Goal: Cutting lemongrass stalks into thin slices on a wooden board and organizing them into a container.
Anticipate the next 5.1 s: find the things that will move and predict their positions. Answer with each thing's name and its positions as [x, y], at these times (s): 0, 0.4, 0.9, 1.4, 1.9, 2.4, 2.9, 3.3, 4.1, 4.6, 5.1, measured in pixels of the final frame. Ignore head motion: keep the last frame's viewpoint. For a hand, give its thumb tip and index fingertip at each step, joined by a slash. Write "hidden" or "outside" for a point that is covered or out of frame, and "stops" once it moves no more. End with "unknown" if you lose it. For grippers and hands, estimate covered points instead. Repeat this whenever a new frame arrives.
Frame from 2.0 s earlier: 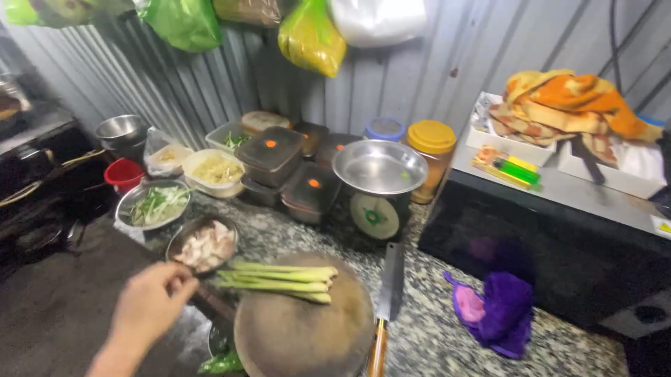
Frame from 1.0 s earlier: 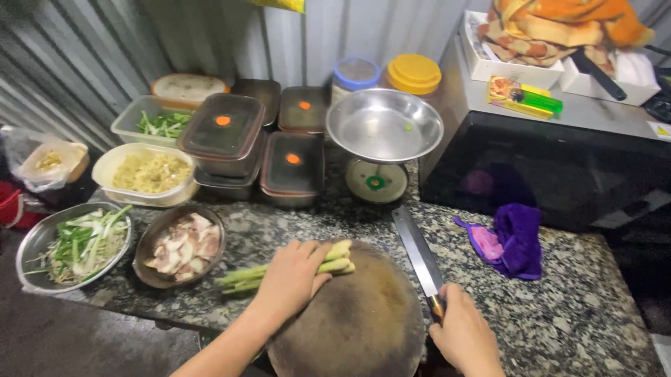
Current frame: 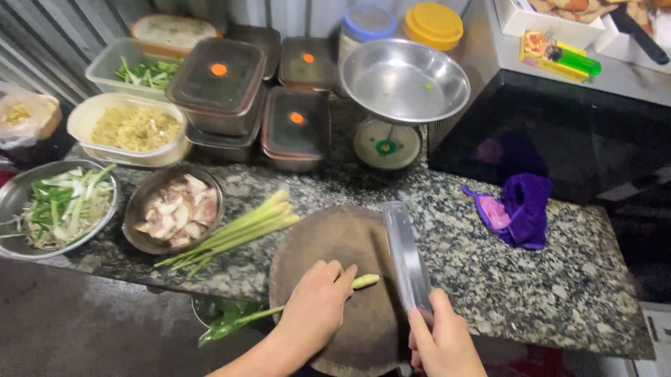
cleaver with wooden handle: [408, 267] [382, 270] [374, 270] [380, 272] [379, 272] [389, 270] [367, 277] [360, 278] [361, 277] [360, 275] [371, 272]
single lemongrass stalk: [299, 301] [309, 305] [306, 302] [215, 286] [207, 271] [205, 267] [205, 267] [205, 267] hidden hidden hidden
single lemongrass stalk: hidden hidden hidden hidden hidden [271, 240] [300, 309] [292, 310] [204, 262] hidden hidden
single lemongrass stalk: hidden hidden hidden hidden hidden hidden hidden hidden hidden [251, 197] [281, 317]
left hand: [348, 286]/[351, 274] [352, 297]/[359, 289] [353, 293]/[356, 290] [260, 262]/[263, 256] [259, 226]/[260, 220] [312, 238]/[320, 220] [343, 300]/[337, 299] [340, 296]/[339, 294] [250, 238]/[251, 230] [275, 178]/[276, 180] [328, 300]/[321, 303]
right hand: [412, 311]/[428, 319] [394, 321]/[403, 313] [403, 335]/[398, 321] [389, 322]/[403, 322] [388, 320]/[402, 323] [394, 320]/[406, 316] [380, 333]/[391, 332] [384, 336]/[388, 334] [372, 329]/[385, 332] [369, 329]/[381, 331] [375, 330]/[389, 328]

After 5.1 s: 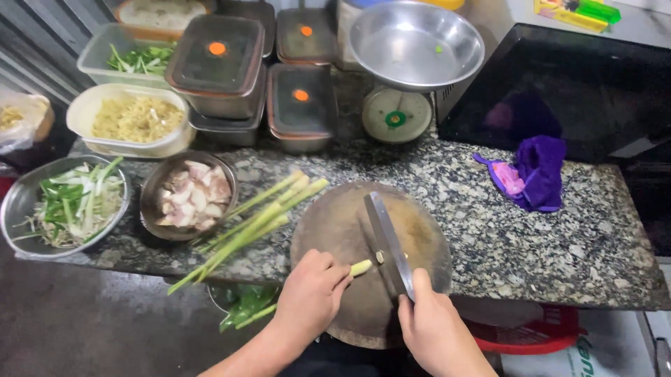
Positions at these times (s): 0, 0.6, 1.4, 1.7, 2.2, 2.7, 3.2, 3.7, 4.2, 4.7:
cleaver with wooden handle: [391, 246] [364, 252] [366, 254] [365, 255] [366, 256] [378, 254] [359, 253] [358, 254] [357, 255] [371, 254]
single lemongrass stalk: [306, 295] [307, 295] [229, 242] hidden hidden hidden hidden hidden hidden hidden
single lemongrass stalk: hidden hidden hidden [252, 209] [276, 163] [297, 297] [291, 294] [223, 261] hidden hidden
left hand: [351, 276]/[345, 279] [344, 272]/[346, 277] [273, 216]/[270, 220] [288, 196]/[277, 207] [307, 145]/[310, 142] [346, 276]/[344, 281] [343, 271]/[337, 284] [280, 218]/[271, 233] [284, 190]/[284, 202] [341, 179]/[345, 169]
right hand: [400, 301]/[414, 299] [401, 318]/[401, 307] [383, 304]/[396, 304] [382, 304]/[394, 304] [386, 307]/[393, 303] [392, 308]/[406, 309] [392, 309]/[390, 304] [378, 306]/[384, 305] [379, 309]/[384, 307] [379, 306]/[390, 304]

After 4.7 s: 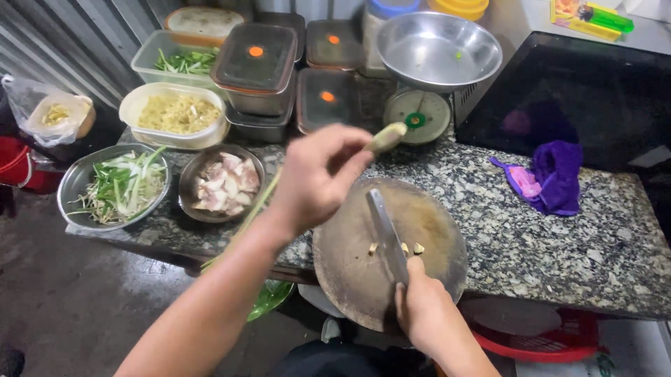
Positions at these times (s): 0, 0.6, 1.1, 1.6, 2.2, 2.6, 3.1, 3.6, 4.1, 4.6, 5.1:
cleaver with wooden handle: [389, 239] [393, 242] [382, 243] [375, 238] [381, 247] [404, 248] [380, 246] [371, 239] [419, 204] [383, 212] [383, 212]
small lemongrass root ends: [405, 249] [405, 249] [405, 249] [405, 249] [405, 249] [405, 249] [405, 249] [405, 249] [405, 249] [391, 254] [386, 263]
single lemongrass stalk: [309, 178] [318, 278] [318, 272] [285, 256] hidden hidden hidden hidden hidden hidden hidden
single lemongrass stalk: hidden [315, 194] [315, 194] [315, 194] [302, 190] [320, 229] [318, 284] [317, 274] [305, 265] [249, 348] outside
left hand: [368, 155]/[371, 146] [365, 261]/[362, 260] [360, 256]/[355, 265] [325, 232]/[325, 234] [334, 172]/[332, 172] [364, 224]/[366, 208] [361, 266]/[359, 270] [359, 256]/[355, 267] [331, 254]/[335, 238] [265, 330]/[272, 313] outside
right hand: [396, 287]/[406, 286] [408, 293]/[418, 293] [408, 294]/[414, 293] [400, 292]/[400, 271] [398, 293]/[406, 295] [411, 293]/[424, 293] [403, 297]/[412, 298] [403, 299]/[401, 280] [443, 246]/[449, 229] [377, 259]/[382, 249] [354, 262]/[363, 278]

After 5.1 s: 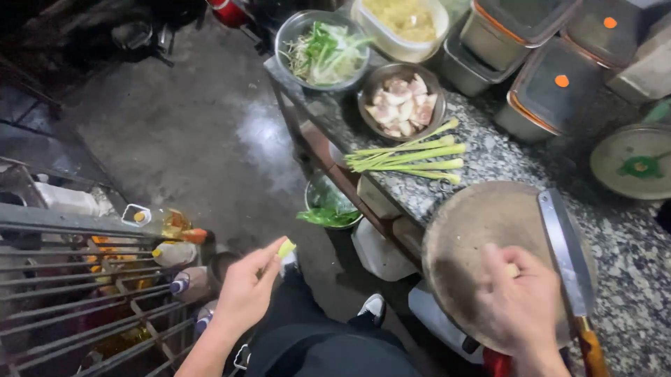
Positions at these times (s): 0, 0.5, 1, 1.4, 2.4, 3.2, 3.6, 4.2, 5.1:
bunch of lemongrass stalks: [409, 157] [409, 157] [409, 157] [409, 157] [397, 166] [309, 179] [286, 174] [281, 173] [264, 163]
small lemongrass root ends: [511, 271] [323, 206] hidden hidden hidden hidden hidden hidden hidden
single lemongrass stalk: [262, 269] [202, 191] [223, 189] [313, 178] [400, 223] hidden hidden hidden hidden
left hand: [277, 259]/[283, 238] [225, 187]/[238, 180] [265, 197]/[272, 189] [326, 180]/[331, 175] [368, 186]/[379, 161] [236, 127]/[244, 120] [197, 92]/[214, 111] [209, 144]/[214, 144] [213, 142]/[212, 151]
right hand: [481, 247]/[478, 265] [330, 204]/[325, 215] [292, 194]/[289, 200] [289, 213]/[289, 206] [384, 203]/[369, 202] [280, 165]/[268, 176] [244, 162]/[243, 161] [238, 178]/[238, 166] [243, 166]/[238, 152]

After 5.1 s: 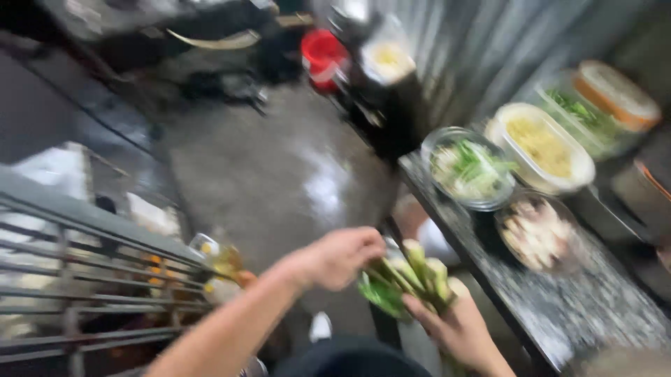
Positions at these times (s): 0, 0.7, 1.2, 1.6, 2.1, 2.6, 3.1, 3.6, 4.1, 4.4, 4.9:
bunch of lemongrass stalks: [423, 286] [387, 285] [364, 285] [397, 303] [431, 308] [414, 315] [420, 310] [493, 314] outside [543, 376] [619, 329]

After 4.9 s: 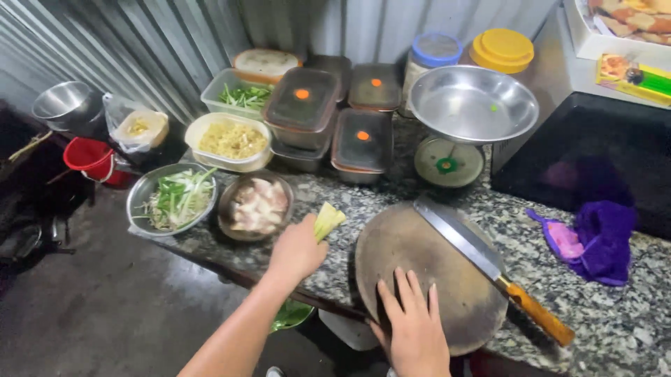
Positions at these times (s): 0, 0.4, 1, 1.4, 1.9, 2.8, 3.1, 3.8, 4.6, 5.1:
cleaver with wooden handle: [472, 251] [489, 223] [541, 227] [515, 232] [514, 258] [484, 286] [458, 289] [457, 306] [443, 294] [458, 310]
round wooden cutting board: [431, 279] [438, 263] stops
left hand: [321, 243]/[312, 234] [354, 256]/[344, 217] [356, 258]/[348, 251] [356, 232]/[353, 227] [443, 280]/[436, 276] [435, 289]/[441, 288] [430, 279]/[437, 279] [422, 271]/[437, 276] stops
right hand: [370, 320]/[380, 282] [524, 252]/[528, 234] [552, 277]/[557, 264] [503, 273]/[522, 283] [501, 300]/[514, 302] [497, 326]/[497, 319] [478, 332]/[490, 336] [513, 364]/[509, 358] [480, 339]/[487, 339] [489, 354]/[496, 354]

